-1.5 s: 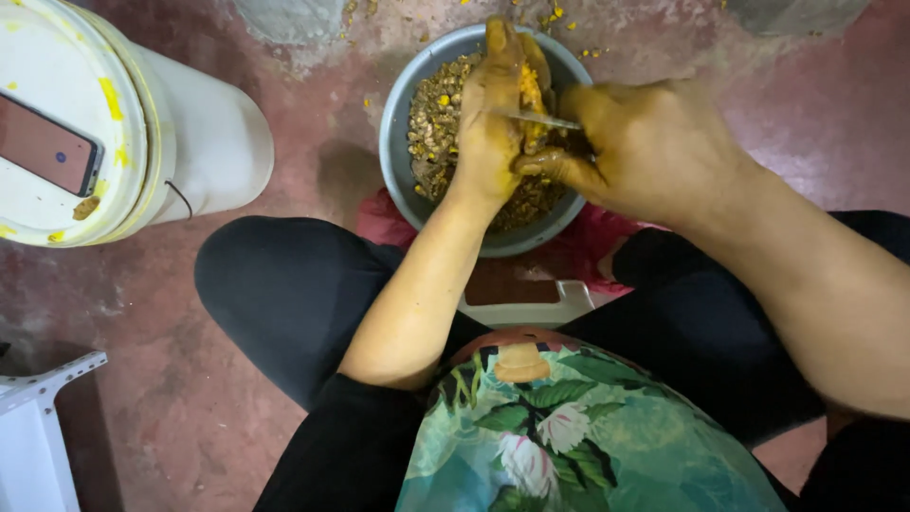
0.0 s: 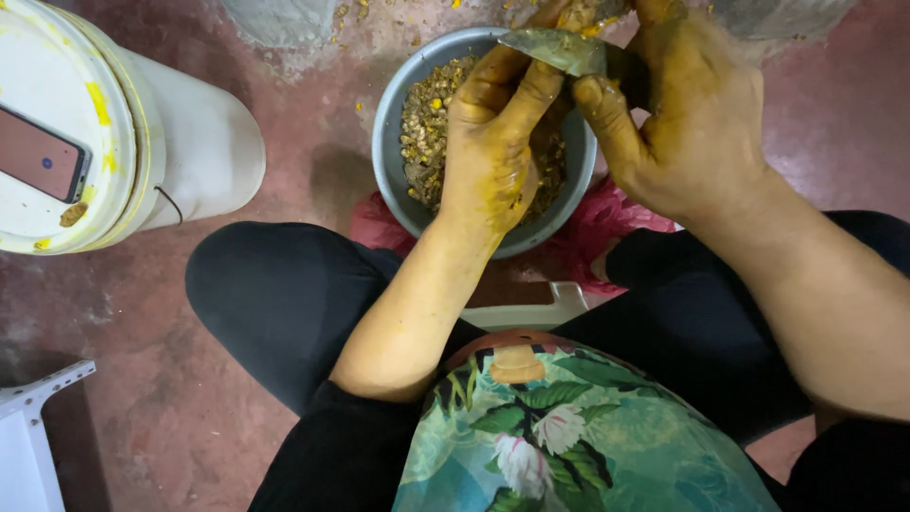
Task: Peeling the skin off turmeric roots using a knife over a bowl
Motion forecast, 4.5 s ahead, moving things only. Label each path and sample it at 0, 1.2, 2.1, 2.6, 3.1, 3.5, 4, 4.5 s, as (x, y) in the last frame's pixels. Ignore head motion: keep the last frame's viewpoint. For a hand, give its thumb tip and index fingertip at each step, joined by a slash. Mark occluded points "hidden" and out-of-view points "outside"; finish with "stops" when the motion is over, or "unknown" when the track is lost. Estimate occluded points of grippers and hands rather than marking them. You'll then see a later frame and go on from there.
small paring knife: (576, 54) (507, 138) (501, 110) (546, 76) (505, 137) (499, 107) (506, 110) (500, 122)
mostly peeled turmeric root: (580, 20) (491, 119) (525, 161) (497, 120) (508, 116) (508, 131) (504, 131) (499, 97)
left hand: (558, 62)/(557, 9) (493, 156)/(513, 169) (524, 174)/(507, 167) (485, 127)/(500, 81) (497, 142)/(514, 113) (498, 134)/(513, 144) (497, 131)/(513, 126) (487, 128)/(505, 117)
right hand: (587, 78)/(621, 13) (525, 160)/(529, 99) (504, 109)/(518, 153) (572, 102)/(545, 42) (529, 164)/(521, 71) (522, 132)/(505, 71) (528, 139)/(511, 69) (519, 152)/(511, 63)

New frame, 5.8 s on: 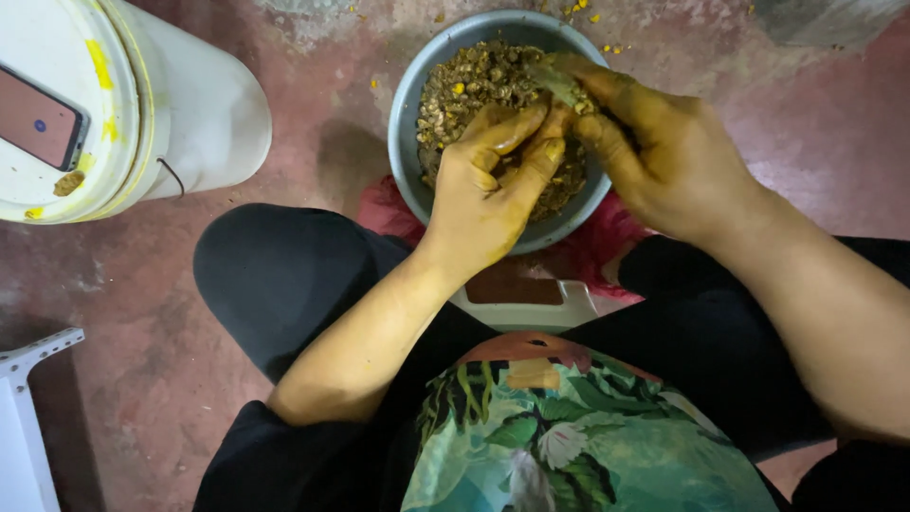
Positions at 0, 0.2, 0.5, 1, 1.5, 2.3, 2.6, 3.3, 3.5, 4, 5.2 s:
small paring knife: (567, 91) (547, 131) (544, 126) (568, 81) (555, 132) (556, 142) (558, 130) (558, 129) (551, 143) (558, 96) (598, 138)
mostly peeled turmeric root: (552, 125) (558, 104) (559, 101) (551, 125) (557, 106) (558, 124) (554, 150) (557, 151) (559, 116) (551, 131) hidden
left hand: (556, 144)/(558, 110) (545, 141)/(557, 129) (544, 141)/(552, 141) (554, 150)/(554, 106) (544, 145)/(545, 79) (533, 149)/(549, 103) (539, 146)/(560, 129) (548, 151)/(564, 133) (546, 150)/(552, 105) (560, 162)/(554, 133) unknown
right hand: (578, 127)/(568, 61) (570, 163)/(575, 84) (567, 160)/(576, 61) (582, 122)/(570, 72) (576, 165)/(596, 41) (581, 172)/(582, 63) (584, 163)/(572, 72) (581, 165)/(571, 77) (581, 163)/(577, 67) (581, 138)/(580, 75) (604, 156)/(623, 130)

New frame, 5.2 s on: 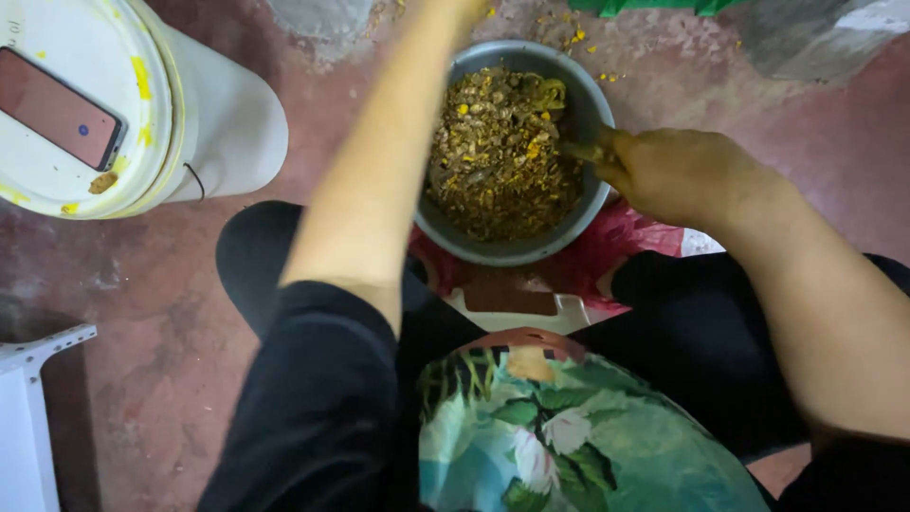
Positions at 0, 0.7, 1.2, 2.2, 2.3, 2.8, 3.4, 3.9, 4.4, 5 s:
small paring knife: (586, 151) (575, 164) (575, 164) (579, 128) (548, 156) (570, 126) (559, 113) (551, 126) (553, 140) (561, 134)
curved knobby turmeric root: hidden hidden hidden (519, 113) (513, 115) (520, 121) (531, 132) (528, 140) (533, 129) (537, 142)
right hand: (590, 166)/(609, 145) (578, 172)/(569, 164) (589, 189)/(580, 149) (616, 162)/(606, 151) (577, 175)/(585, 167) (578, 144)/(589, 145) (533, 184)/(578, 107) (535, 180)/(569, 108) (538, 184)/(587, 140) (542, 188)/(591, 132)

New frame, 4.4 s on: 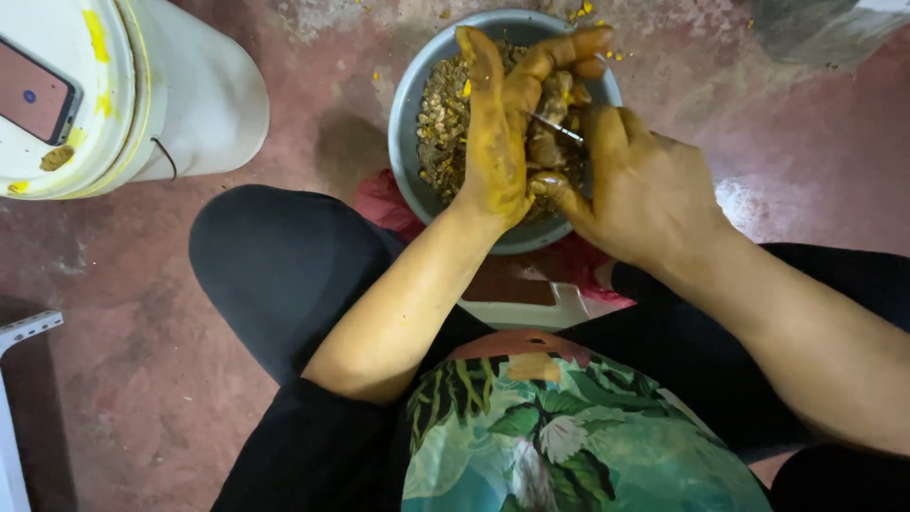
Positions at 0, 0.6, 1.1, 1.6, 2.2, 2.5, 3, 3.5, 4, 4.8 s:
small paring knife: (563, 131) (572, 124) (572, 142) (569, 150) (641, 69) (638, 58) (610, 68) (592, 81) (562, 116) (578, 114)
curved knobby turmeric root: (549, 121) (556, 138) (552, 123) (559, 126) (587, 86) (589, 125) (571, 103) (560, 99) (560, 94) (598, 88)
left hand: (462, 43)/(607, 39) (465, 57)/(595, 46) (515, 52)/(524, 34) (482, 110)/(568, 47) (601, 91)/(615, 55) (607, 104)/(628, 54) (528, 59)/(608, 33) (501, 64)/(573, 10) (515, 63)/(560, 19) (541, 68)/(590, 37)
right hand: (545, 179)/(600, 132) (549, 183)/(604, 123) (559, 178)/(611, 152) (550, 194)/(594, 170) (627, 111)/(640, 152) (632, 84)/(639, 120) (564, 140)/(632, 86) (561, 152)/(598, 97) (557, 152)/(585, 106) (563, 148)/(585, 144)

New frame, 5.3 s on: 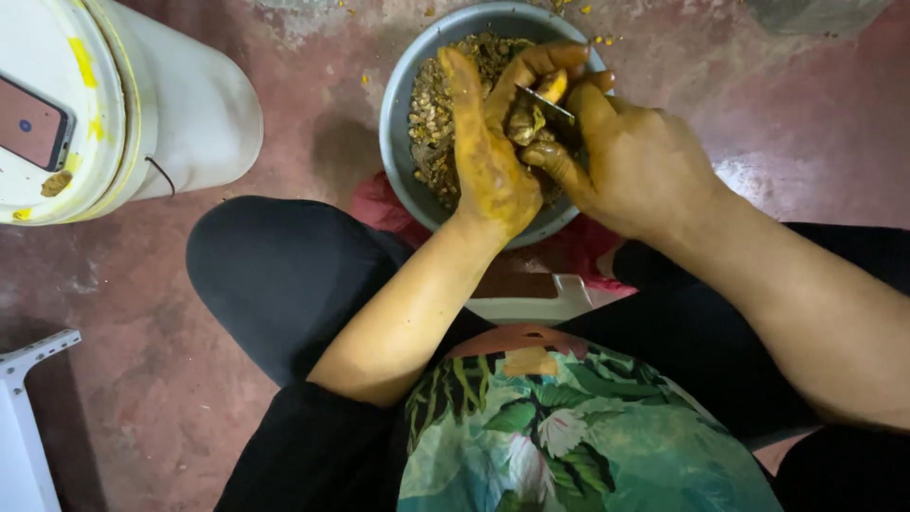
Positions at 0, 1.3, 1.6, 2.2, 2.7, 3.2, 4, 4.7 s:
small paring knife: (552, 108) (546, 139) (546, 140) (540, 143) (558, 132) (521, 152) (530, 161) (540, 143)
curved knobby turmeric root: (537, 105) (547, 110) (545, 109) (536, 107) (529, 94) (512, 102) (533, 104) (538, 100)
left hand: (448, 62)/(574, 60) (447, 94)/(582, 60) (440, 88)/(571, 56) (435, 72)/(551, 49) (419, 52)/(551, 24) (427, 57)/(517, 41) (465, 44)/(548, 52) (461, 53)/(545, 50)
right hand: (532, 155)/(580, 106) (540, 157)/(578, 124) (540, 152)/(581, 132) (533, 154)/(582, 137) (580, 158)/(572, 85) (538, 176)/(534, 95) (544, 189)/(568, 99) (550, 164)/(566, 89)

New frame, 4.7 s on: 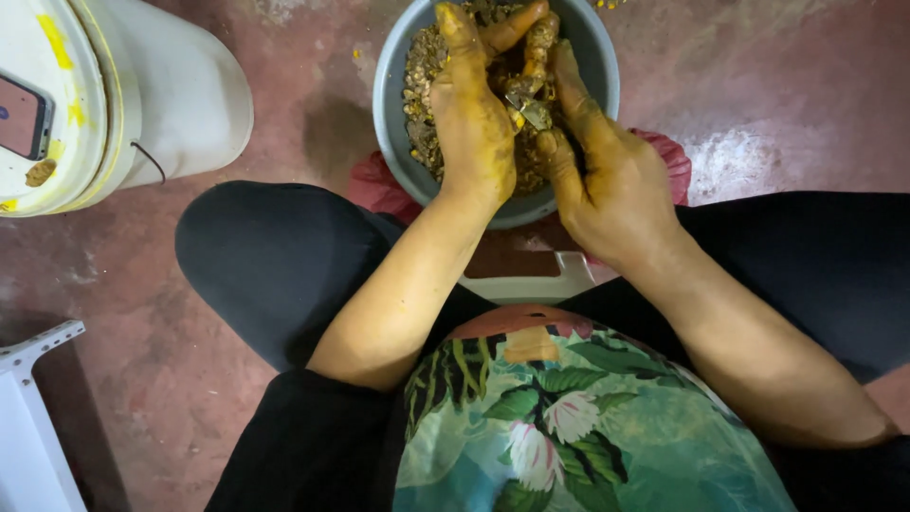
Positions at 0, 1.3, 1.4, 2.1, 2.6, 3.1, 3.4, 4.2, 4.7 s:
small paring knife: (536, 114) (583, 58) (589, 58) (524, 110) (537, 114) (561, 99) (546, 106) (575, 57) (571, 73)
curved knobby turmeric root: (533, 67) (555, 96) (547, 87) (537, 60) (542, 74) (554, 77) (549, 78) (554, 104) (554, 111)
left hand: (448, 17)/(539, 12) (538, 57)/(545, 49) (536, 55)/(544, 45) (514, 46)/(520, 28) (526, 40)/(543, 16) (539, 58)/(550, 33) (539, 46)/(555, 19) (542, 57)/(550, 56) (500, 22)/(519, 115)
right hand: (546, 136)/(563, 54) (589, 94)/(595, 83) (592, 91)/(600, 20) (543, 137)/(541, 68) (554, 144)/(569, 52) (575, 120)/(584, 52) (565, 130)/(573, 55) (590, 100)/(599, 22) (582, 108)/(575, 48)

